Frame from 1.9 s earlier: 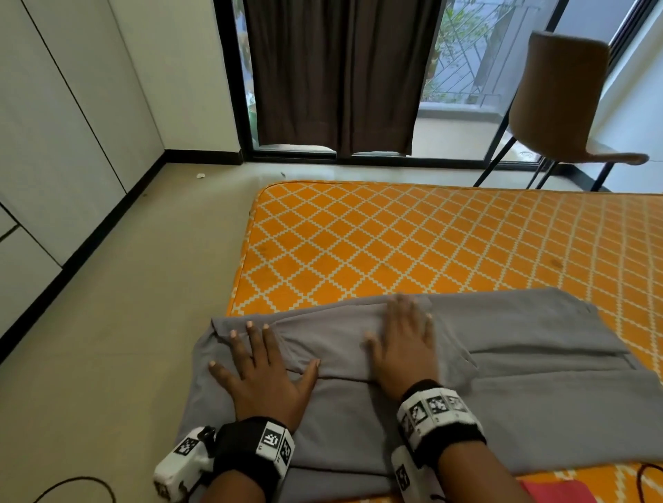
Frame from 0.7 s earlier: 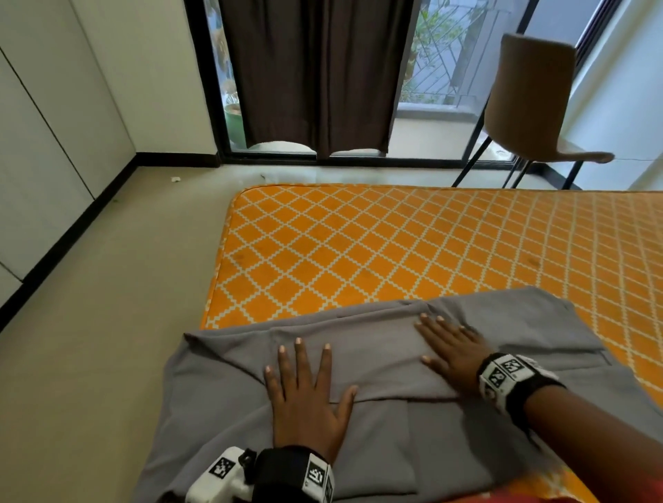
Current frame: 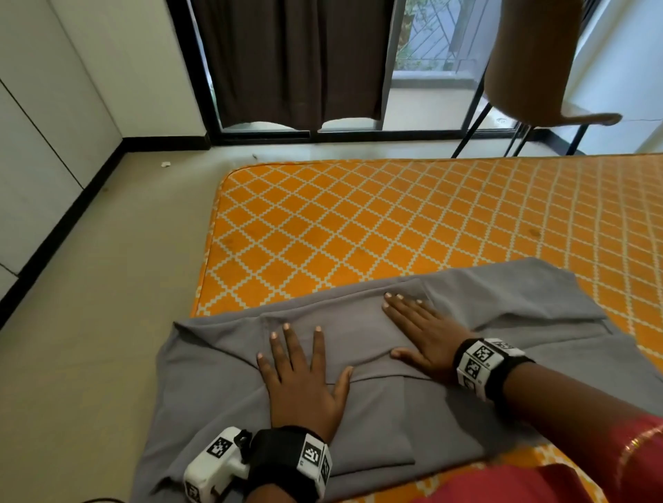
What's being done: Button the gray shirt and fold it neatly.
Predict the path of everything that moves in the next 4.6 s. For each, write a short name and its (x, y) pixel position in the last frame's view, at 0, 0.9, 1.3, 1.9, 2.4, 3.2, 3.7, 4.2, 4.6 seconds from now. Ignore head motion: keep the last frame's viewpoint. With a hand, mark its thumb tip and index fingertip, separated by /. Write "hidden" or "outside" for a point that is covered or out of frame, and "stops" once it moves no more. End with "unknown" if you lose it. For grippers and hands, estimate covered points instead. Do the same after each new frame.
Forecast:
gray shirt: (378, 373) (373, 362) (370, 362) (372, 360) (378, 360) (387, 357) (379, 353) (388, 348) (398, 352)
left hand: (346, 359)/(317, 341) (468, 393)/(431, 347) (465, 388)/(429, 345) (468, 393)/(458, 352) (467, 372)/(455, 350) (468, 377)/(454, 336) (479, 376)/(464, 339) (490, 379)/(468, 349) (489, 368)/(464, 358)
right hand: (393, 349)/(385, 303) (485, 365)/(465, 325) (570, 320)/(560, 287) (577, 328)/(568, 306) (587, 327)/(593, 323) (488, 333)/(469, 300) (544, 302)/(549, 274) (624, 365)/(625, 329) (640, 349)/(651, 374)

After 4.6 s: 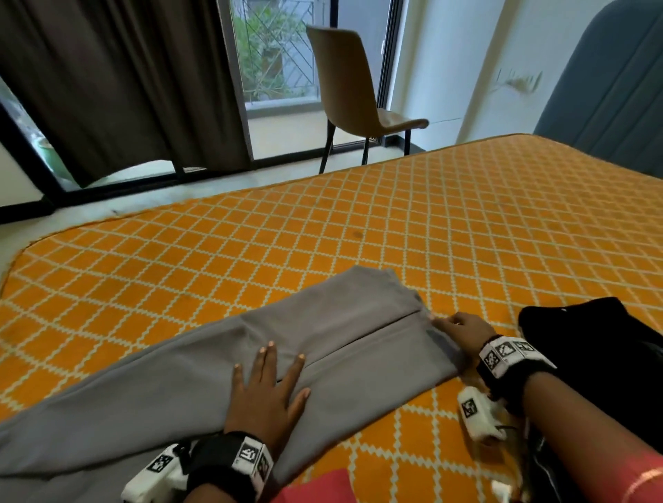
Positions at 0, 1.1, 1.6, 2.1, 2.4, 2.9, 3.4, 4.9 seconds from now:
gray shirt: (223, 394) (187, 415) (178, 419) (181, 414) (180, 416) (195, 408) (196, 399) (195, 398)
right hand: (428, 316)/(444, 334) (265, 371)/(252, 361) (301, 344)/(301, 334) (294, 315)/(288, 293) (297, 305)/(291, 298) (321, 295)/(312, 283) (319, 294)/(314, 290) (309, 304)/(319, 293)

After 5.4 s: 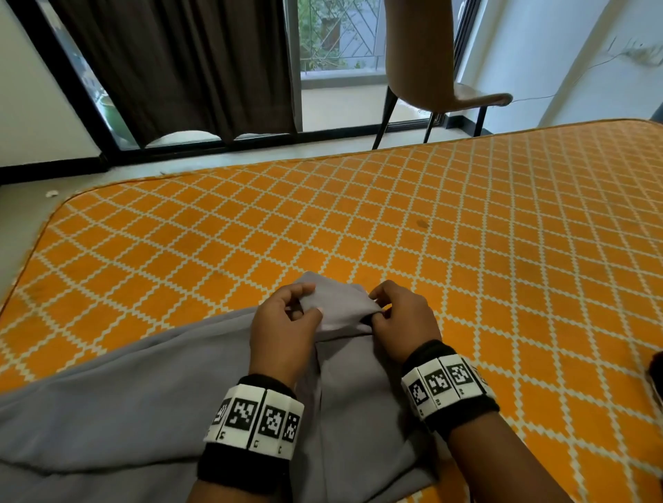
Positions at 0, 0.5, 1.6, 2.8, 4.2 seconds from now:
gray shirt: (212, 410) (200, 415) (168, 442) (143, 459) (231, 431)
left hand: (315, 307)/(315, 285) (294, 324)/(269, 329) (297, 327)/(282, 316) (311, 388)/(300, 329) (375, 347)/(365, 327)
right hand: (377, 310)/(369, 302) (325, 344)/(321, 302) outside/(333, 441) (324, 496)/(335, 420) (487, 382)/(495, 352)

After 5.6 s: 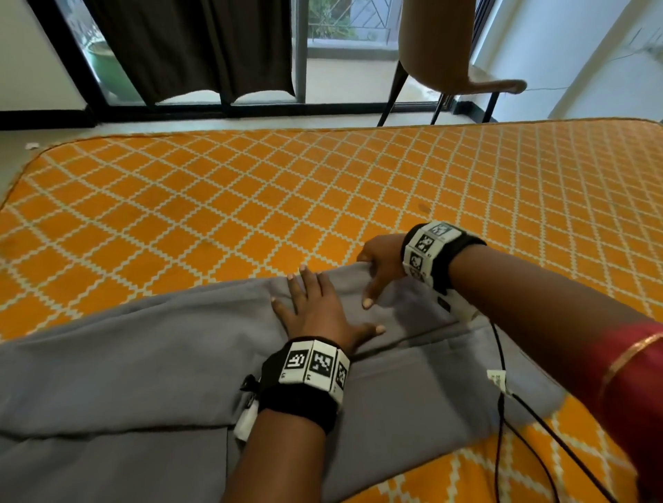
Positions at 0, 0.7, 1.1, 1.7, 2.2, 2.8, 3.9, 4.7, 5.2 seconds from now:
gray shirt: (243, 389) (241, 383) (238, 383) (241, 380) (238, 383) (233, 383) (106, 441) (102, 446) (92, 453)
left hand: (380, 324)/(316, 268) (397, 341)/(343, 268) (403, 353)/(347, 278) (399, 330)/(399, 326) (482, 405)/(413, 323) (499, 410)/(413, 330) (282, 320)/(303, 333) (259, 357)/(234, 350) (284, 382)/(291, 307)
right hand: (359, 304)/(364, 288) (394, 311)/(384, 280) (460, 313)/(468, 275) (495, 328)/(502, 312) (482, 330)/(495, 332) (434, 348)/(431, 287) (349, 361)/(336, 333) (300, 438)/(334, 381) (321, 421)/(339, 364)

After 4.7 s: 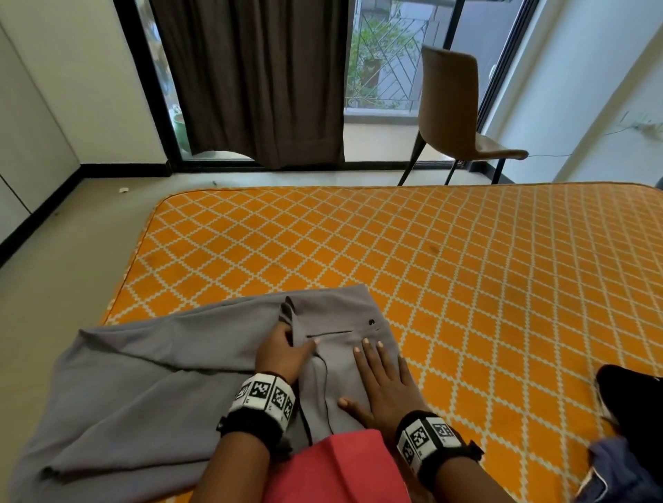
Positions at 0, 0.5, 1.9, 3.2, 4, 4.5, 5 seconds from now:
gray shirt: (218, 384) (214, 385) (212, 380) (220, 385) (225, 393) (222, 383) (239, 379)
left hand: (317, 337)/(300, 332) (332, 355)/(336, 308) (359, 396)/(331, 356) (358, 406)/(311, 333) (359, 398)/(318, 349) (362, 298)/(367, 304) (369, 326)/(373, 325)
right hand: (340, 398)/(362, 369) (355, 384)/(367, 353) (345, 391)/(352, 348) (328, 363)/(318, 334) (390, 325)/(389, 312) (376, 330)/(373, 324) (378, 326)/(378, 327)

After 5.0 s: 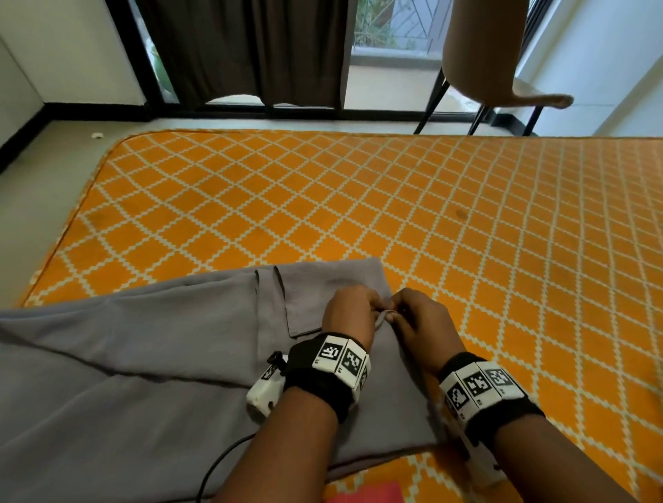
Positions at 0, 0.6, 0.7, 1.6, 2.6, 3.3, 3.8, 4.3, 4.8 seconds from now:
gray shirt: (207, 379) (210, 379) (209, 380) (208, 381) (208, 383) (206, 382) (207, 381) (208, 380) (180, 387)
left hand: (379, 312)/(384, 311) (394, 312)/(381, 314) (391, 308)/(380, 313) (393, 320)/(386, 315) (376, 308)/(382, 311) (378, 313)/(380, 320) (386, 311)/(379, 326) (364, 311)/(377, 313) (401, 377)/(371, 310)
right hand: (390, 313)/(391, 314) (391, 314)/(387, 313) (389, 311)/(385, 312) (388, 326)/(385, 318) (387, 317)/(389, 316) (389, 312)/(388, 313) (384, 312)/(389, 314) (393, 319)/(384, 309) (390, 327)/(382, 308)

